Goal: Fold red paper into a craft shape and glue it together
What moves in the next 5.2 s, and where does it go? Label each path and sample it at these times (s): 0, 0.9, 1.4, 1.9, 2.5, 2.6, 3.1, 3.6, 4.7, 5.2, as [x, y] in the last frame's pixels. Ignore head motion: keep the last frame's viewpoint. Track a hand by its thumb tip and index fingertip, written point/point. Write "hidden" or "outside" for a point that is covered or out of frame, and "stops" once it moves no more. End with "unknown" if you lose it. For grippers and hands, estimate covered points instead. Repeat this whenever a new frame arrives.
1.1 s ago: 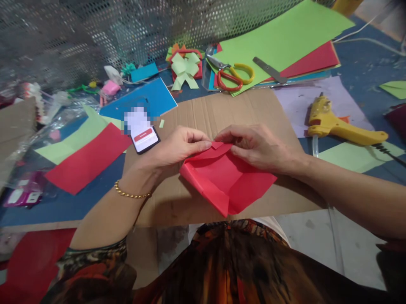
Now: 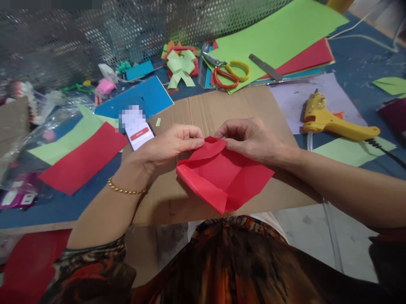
folded red paper: [223, 173] [219, 175] [218, 175] [214, 172] [212, 171] [213, 171] [215, 175] [222, 181] [222, 186] [222, 185]
left hand: [214, 148]/[201, 149] [212, 149]/[203, 150] [210, 176]/[215, 148] [205, 161]/[207, 141] [202, 154]/[207, 140] [203, 156]/[208, 141] [215, 137]/[209, 143] [211, 156]/[208, 152] [207, 158]/[208, 155] [206, 155]/[208, 160]
right hand: [215, 143]/[216, 145] [216, 144]/[211, 140] [217, 143]/[214, 141] [217, 140]/[214, 139] [219, 141]/[214, 143] [220, 141]/[216, 144] [221, 143]/[218, 147] [215, 145]/[216, 145] [218, 148]/[217, 158] [220, 147]/[218, 153]

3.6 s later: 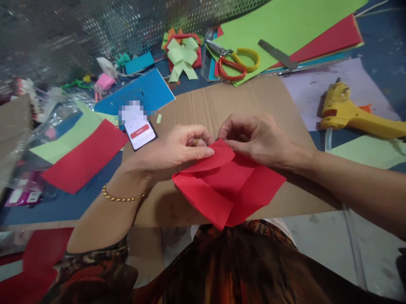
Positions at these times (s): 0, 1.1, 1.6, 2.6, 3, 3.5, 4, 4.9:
folded red paper: [227, 183] [228, 190] [227, 189] [231, 193] [230, 195] [228, 192] [229, 193] [231, 197]
left hand: [215, 155]/[212, 151] [211, 159]/[212, 155] [210, 155]/[212, 160] [212, 155]/[211, 157] [207, 157]/[207, 158] [216, 157]/[202, 148] [214, 158]/[205, 151] [218, 158]/[205, 159]
right hand: [219, 144]/[221, 144] [223, 147]/[222, 158] [226, 146]/[224, 153] [223, 150]/[219, 154] [223, 149]/[217, 153] [223, 146]/[213, 149] [221, 147]/[214, 155] [220, 151]/[215, 158]

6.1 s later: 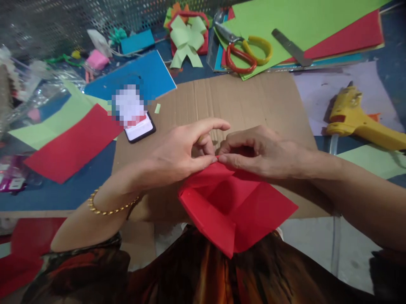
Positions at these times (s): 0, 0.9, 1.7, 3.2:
folded red paper: [233, 206] [234, 192] [235, 182] [225, 185]
left hand: [216, 157]/[231, 133] [217, 150]/[215, 160] [222, 151]/[217, 154] [223, 153]/[217, 144]
right hand: [218, 158]/[228, 168] [224, 144]/[234, 156] [333, 75]/[321, 104] [356, 137]/[359, 129]

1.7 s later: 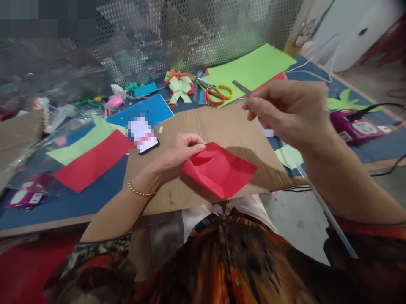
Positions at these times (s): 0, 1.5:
right hand: [244, 105]/[246, 116] [297, 138]/[298, 133]

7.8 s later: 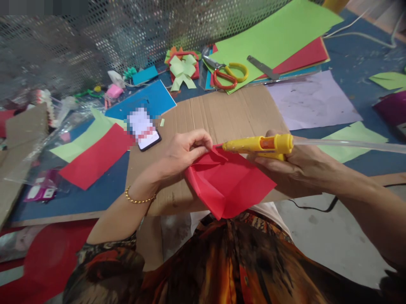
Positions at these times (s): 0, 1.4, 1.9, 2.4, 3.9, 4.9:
folded red paper: [228, 182] [228, 181] [218, 180] [228, 179] [232, 192] [227, 158]
yellow hot glue gun: hidden hidden [374, 92] [327, 119] stops
left hand: [207, 150]/[210, 153] [206, 150]/[209, 152] [209, 148]/[208, 151] [207, 152]/[210, 152] [214, 156]/[213, 155] [207, 141]/[200, 142]

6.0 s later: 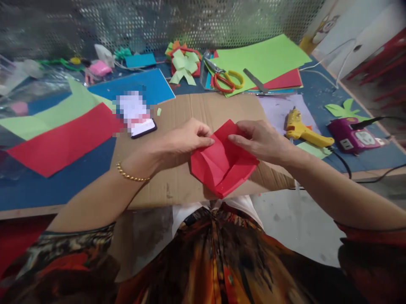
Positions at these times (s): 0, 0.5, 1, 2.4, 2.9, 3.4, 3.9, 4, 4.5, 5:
folded red paper: [224, 160] [218, 165] [220, 169] [222, 176] [219, 178] [217, 179] [218, 180] [217, 180] [217, 183] [215, 185]
left hand: [215, 146]/[212, 150] [215, 143]/[209, 147] [211, 148]/[213, 145] [205, 151]/[209, 154] [202, 152]/[210, 156] [200, 154]/[207, 157] [200, 154]/[204, 157] [200, 154]/[204, 158] stops
right hand: [229, 137]/[241, 143] [213, 134]/[234, 154] unknown

